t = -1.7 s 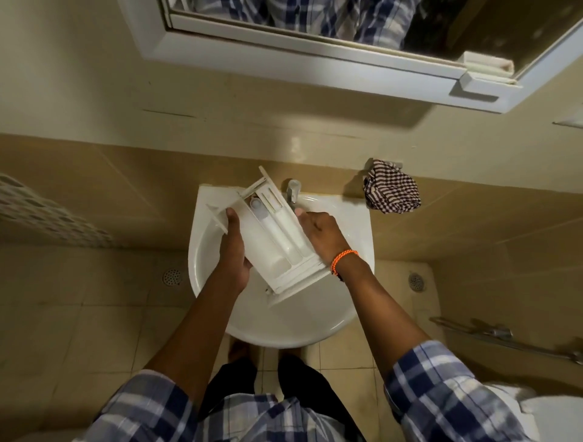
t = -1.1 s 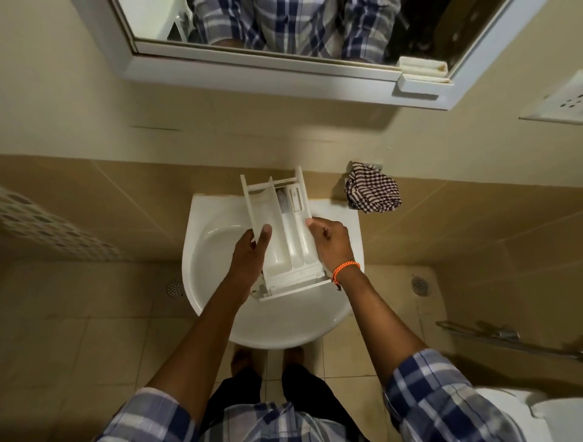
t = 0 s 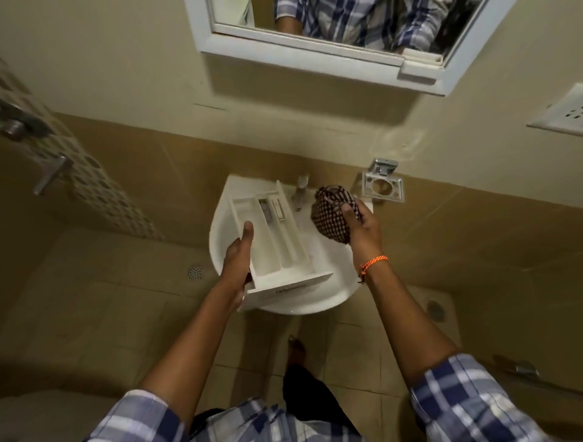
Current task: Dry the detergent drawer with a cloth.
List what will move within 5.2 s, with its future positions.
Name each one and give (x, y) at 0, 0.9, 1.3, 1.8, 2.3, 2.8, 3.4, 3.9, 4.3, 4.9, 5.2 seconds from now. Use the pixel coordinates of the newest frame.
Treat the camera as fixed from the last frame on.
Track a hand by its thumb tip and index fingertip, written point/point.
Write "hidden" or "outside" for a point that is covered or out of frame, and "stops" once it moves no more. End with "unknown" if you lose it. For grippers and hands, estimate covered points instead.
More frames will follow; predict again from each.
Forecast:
white plastic detergent drawer: (271, 243) outside outside hidden hidden hidden hidden hidden hidden hidden hidden
checkered cloth: (334, 213) outside outside hidden hidden hidden hidden hidden hidden hidden hidden
left hand: (250, 221)/(262, 236) outside outside unknown
right hand: (344, 203)/(340, 196) outside outside unknown

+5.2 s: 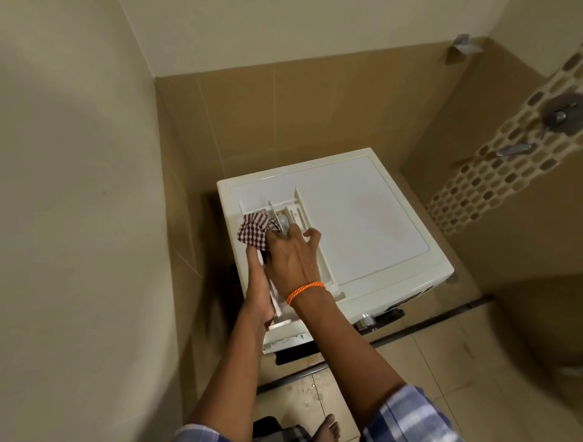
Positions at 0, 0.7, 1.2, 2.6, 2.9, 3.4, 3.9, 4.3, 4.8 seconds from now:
checkered cloth: (256, 231) (281, 263) (292, 238) (293, 258) (286, 256) (295, 259) (297, 289) (306, 271) (291, 283)
left hand: (258, 245)/(287, 245) (242, 230)/(267, 234) (255, 235)/(268, 236) (249, 226)/(255, 225) (243, 230)/(251, 231) (261, 230)/(264, 227) (244, 230)/(247, 227) (245, 225)/(251, 221) (249, 237)/(253, 236)
right hand: (271, 246)/(270, 253) (293, 252)/(284, 259) (288, 269)/(287, 239) (292, 270)/(287, 246) (285, 284)/(278, 245) (290, 269)/(294, 234) (287, 294)/(293, 280) (300, 265)/(298, 257) (288, 294)/(296, 279)

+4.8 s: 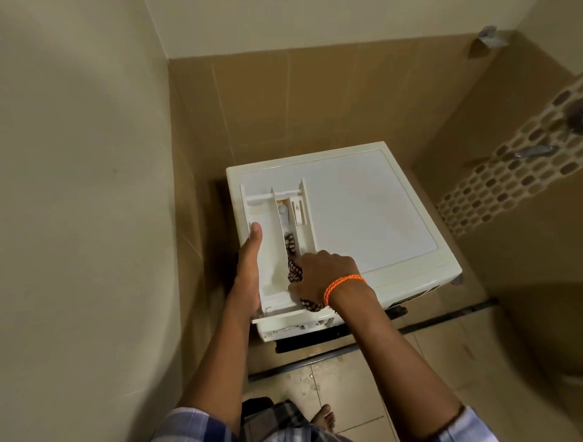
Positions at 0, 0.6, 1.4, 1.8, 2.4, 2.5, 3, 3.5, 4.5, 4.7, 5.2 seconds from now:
white plastic detergent drawer: (282, 250) (285, 254) (282, 251) (297, 262) (294, 260) (293, 253) (307, 254) (289, 248) (289, 247) (286, 245) (293, 256)
checkered cloth: (296, 272) (311, 282) (272, 244) (280, 254) (279, 240) (276, 244) (285, 279) (354, 226) (321, 244) (315, 260) (314, 260)
left hand: (256, 223)/(260, 223) (256, 230)/(268, 232) (253, 227)/(286, 237) (274, 231)/(292, 238) (271, 228)/(290, 238) (268, 226)/(286, 238) (286, 221)/(288, 222) (260, 223)/(269, 227) (256, 223)/(257, 231) (253, 222)/(253, 230) (261, 230)/(257, 239)
right hand: (292, 283)/(301, 268) (291, 270)/(296, 251) (275, 273)/(276, 243) (280, 274)/(279, 247) (275, 272)/(273, 241) (277, 278)/(274, 253) (278, 286)/(286, 277) (367, 231)/(355, 208) (322, 269)/(317, 239) (317, 278)/(309, 244) (318, 277)/(308, 230)

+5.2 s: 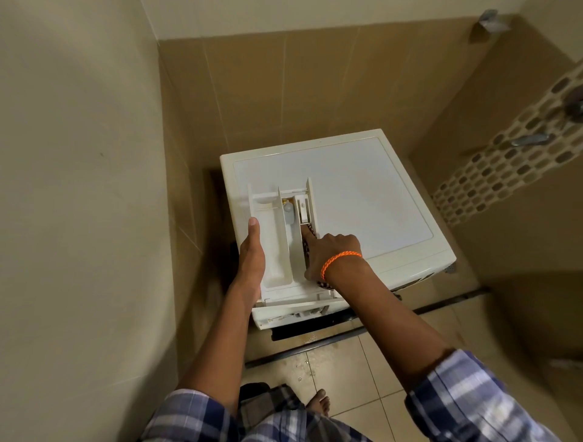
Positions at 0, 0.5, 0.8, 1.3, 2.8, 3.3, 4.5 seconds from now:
white plastic detergent drawer: (288, 244) (278, 236) (279, 227) (286, 237) (292, 240) (294, 233) (291, 220)
checkered cloth: (309, 248) (311, 273) (315, 273) (295, 262) (274, 254) (273, 217) (319, 251)
left hand: (255, 218)/(251, 227) (247, 210)/(245, 213) (246, 202)/(245, 205) (254, 211)/(250, 214) (260, 210)/(267, 216) (265, 209)/(288, 216) (264, 202)/(263, 196)
right hand: (313, 265)/(303, 218) (299, 275)/(317, 267) (295, 255)/(300, 263) (286, 273)/(298, 251) (271, 272)/(278, 267) (283, 239)/(279, 206) (325, 270)/(318, 252)

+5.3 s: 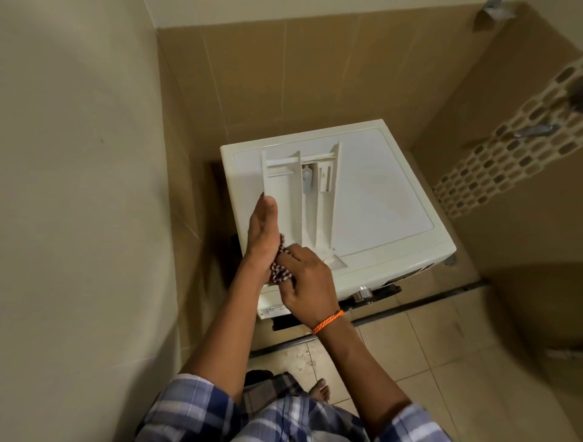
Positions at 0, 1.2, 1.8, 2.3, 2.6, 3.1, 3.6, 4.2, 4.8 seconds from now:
white plastic detergent drawer: (301, 212) (304, 187) (288, 194) (295, 207) (307, 224) (315, 220) (305, 226) (298, 208) (297, 198)
checkered cloth: (280, 265) (340, 189) (354, 201) (299, 226) (300, 164) (338, 172) (352, 178) (347, 179) (320, 225)
left hand: (271, 193)/(266, 192) (308, 178)/(311, 184) (264, 168)/(262, 171) (257, 179)/(303, 199) (275, 180)/(305, 184) (281, 176)/(294, 187) (265, 186)/(301, 198) (256, 173)/(292, 180) (283, 164)/(276, 166)
right hand: (288, 280)/(276, 270) (307, 201)/(334, 202) (339, 195)/(352, 183) (301, 249)/(290, 208) (297, 186)/(295, 146) (335, 195)/(332, 152) (347, 190)/(351, 149) (351, 182)/(345, 156) (314, 236)/(312, 223)

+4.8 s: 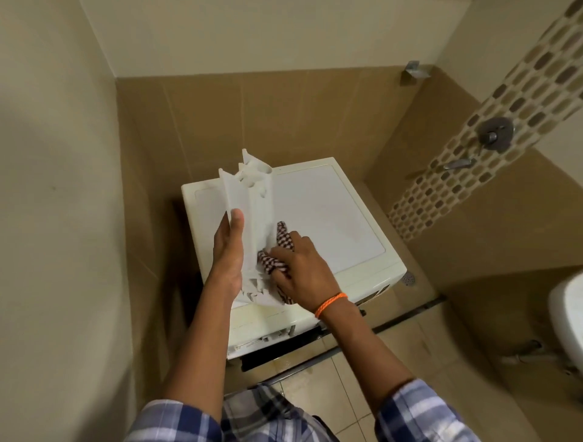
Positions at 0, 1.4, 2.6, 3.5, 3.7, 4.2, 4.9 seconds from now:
white plastic detergent drawer: (254, 232) (240, 227) (248, 235) (282, 227) (285, 226) (270, 220) (273, 224)
checkered cloth: (278, 256) (273, 281) (305, 265) (314, 236) (316, 233) (302, 258) (298, 263)
left hand: (238, 203)/(234, 204) (214, 202)/(217, 215) (216, 194)/(228, 211) (267, 191)/(268, 184) (309, 218)/(265, 182) (288, 209)/(246, 171) (292, 217)/(260, 175)
right hand: (272, 268)/(270, 255) (267, 306)/(261, 292) (296, 277)/(296, 270) (291, 235)/(292, 220) (292, 231)/(295, 225) (290, 278)/(292, 250) (300, 277)/(290, 265)

